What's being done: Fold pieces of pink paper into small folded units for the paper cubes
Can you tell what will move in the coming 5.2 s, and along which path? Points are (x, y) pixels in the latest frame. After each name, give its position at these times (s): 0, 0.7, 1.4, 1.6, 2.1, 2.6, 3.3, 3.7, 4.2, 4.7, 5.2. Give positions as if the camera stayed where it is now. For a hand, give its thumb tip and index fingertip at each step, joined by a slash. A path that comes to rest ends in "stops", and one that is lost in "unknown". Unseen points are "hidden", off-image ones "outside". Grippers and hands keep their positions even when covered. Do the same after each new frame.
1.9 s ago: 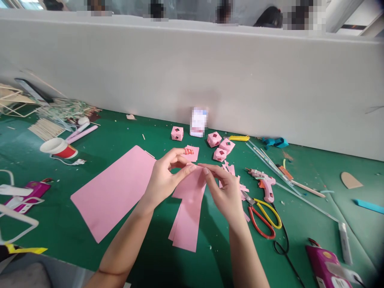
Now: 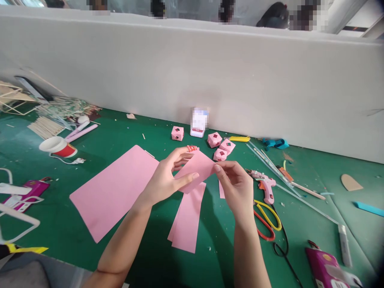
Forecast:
pink paper strip: (195, 170) (206, 175) (202, 174) (210, 177) (210, 176) (209, 174) (208, 174) (209, 173) (210, 173) (210, 172) (223, 167)
left hand: (200, 175)/(195, 149) (198, 177)/(195, 145) (200, 177)/(194, 149) (196, 171)/(198, 157) (194, 169)/(195, 172) (191, 164)/(188, 155) (188, 160)/(180, 148) (188, 160)/(179, 148) (191, 166)/(186, 153) (190, 165)/(183, 152) (191, 175)/(187, 148)
right hand: (217, 166)/(214, 167) (208, 172)/(205, 169) (212, 172)/(211, 164) (223, 170)/(221, 161) (226, 162)/(222, 167) (225, 162)/(223, 169) (225, 163)/(225, 171) (226, 162)/(225, 169) (229, 160)/(228, 168) (229, 160)/(229, 171) (237, 159)/(233, 166)

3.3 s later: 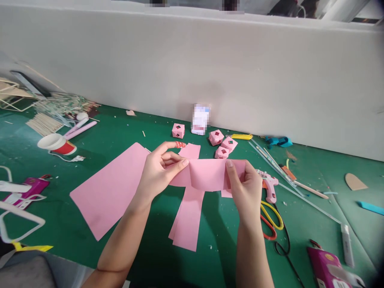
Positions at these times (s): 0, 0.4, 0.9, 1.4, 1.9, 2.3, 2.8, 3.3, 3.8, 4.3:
pink paper strip: (211, 174) (211, 174) (213, 173) (213, 173) (226, 167) (230, 165) (229, 163) (241, 169) (216, 163) (194, 183)
small pink paper square: hidden hidden hidden hidden (190, 168) (185, 161) (176, 151) (177, 153) (177, 151) (188, 162)
left hand: (189, 159)/(181, 146) (189, 159)/(180, 146) (192, 165)/(187, 151) (192, 164)/(184, 150) (192, 174)/(188, 147) (188, 159)/(183, 140) (180, 152)/(167, 133) (177, 150)/(169, 134) (174, 150)/(165, 129) (184, 158)/(181, 138)
right hand: (228, 162)/(227, 170) (229, 161)/(228, 169) (233, 159)/(231, 167) (232, 159)/(231, 170) (240, 158)/(236, 165) (250, 159)/(241, 164) (250, 159)/(244, 169) (250, 163)/(249, 164) (228, 167)/(228, 157) (211, 163)/(206, 162)

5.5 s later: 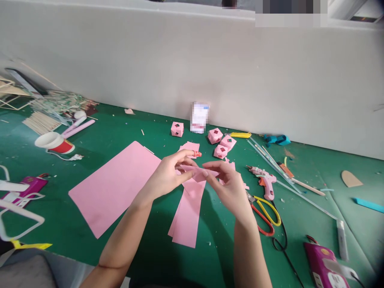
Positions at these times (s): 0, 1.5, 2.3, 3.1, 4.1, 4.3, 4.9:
small pink paper square: (196, 172) (197, 200) (224, 195) (225, 186) hidden hidden hidden
left hand: (198, 170)/(199, 155) (198, 190)/(196, 175) (192, 185)/(190, 175) (181, 173)/(177, 168) (180, 175)/(178, 166) stops
right hand: (204, 170)/(202, 168) (212, 199)/(213, 206) (232, 197)/(232, 204) (230, 190)/(232, 181) (229, 181)/(224, 175) (215, 179)/(217, 172) (192, 188)/(195, 174)

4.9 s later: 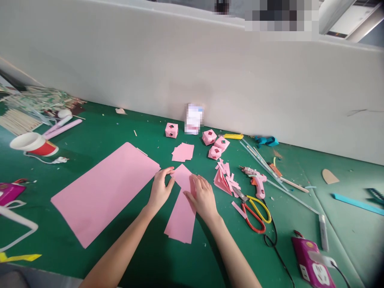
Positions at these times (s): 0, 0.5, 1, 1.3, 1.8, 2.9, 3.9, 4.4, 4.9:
pink paper strip: (185, 179) (190, 179) (191, 188) (190, 186) (188, 189) (186, 186) (188, 194) stops
left hand: (173, 177)/(174, 169) (177, 180)/(176, 167) (182, 182)/(182, 180) (181, 179)/(181, 176) (183, 183)/(180, 177) (185, 185)/(180, 174) (190, 190)/(185, 180) (188, 188)/(183, 181) (187, 188)/(183, 181)
right hand: (187, 190)/(190, 176) (192, 186)/(196, 176) (217, 179)/(199, 176) (205, 183)/(198, 178) (195, 194)/(192, 181) (190, 188)/(188, 185) (194, 184)/(195, 190) (198, 183)/(196, 189) (199, 182)/(197, 186)

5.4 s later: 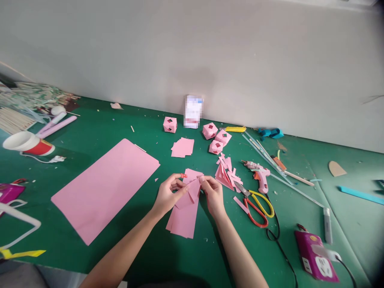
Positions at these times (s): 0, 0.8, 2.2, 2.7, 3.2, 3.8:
pink paper strip: (188, 193) (190, 196) (194, 199) (193, 196) (191, 181) (194, 175)
left hand: (189, 185)/(185, 178) (192, 189)/(188, 180) (195, 194)/(191, 186) (193, 191)/(189, 183) (189, 175)/(182, 162) (192, 167)/(183, 153)
right hand: (201, 178)/(198, 180) (203, 178)/(203, 182) (208, 177)/(208, 185) unknown

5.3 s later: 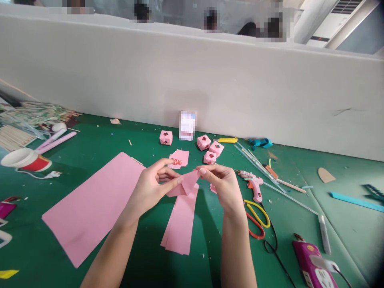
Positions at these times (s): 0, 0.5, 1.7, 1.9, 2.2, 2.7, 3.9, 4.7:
pink paper strip: (185, 184) (184, 184) (181, 181) (182, 181) (183, 181) (183, 179) (174, 186) (174, 179)
left hand: (184, 177)/(177, 166) (183, 178)/(177, 166) (183, 173)/(172, 157) (183, 173)/(173, 157) (184, 174)/(174, 158) (182, 172)/(172, 157) (181, 171)/(175, 156) (179, 168)/(167, 148)
right hand: (199, 169)/(198, 170) (199, 169)/(198, 171) (194, 164)/(193, 160) (194, 167)/(191, 165) (195, 167)/(194, 171) (191, 170)/(190, 169) (178, 179)/(176, 185) (180, 175)/(178, 178)

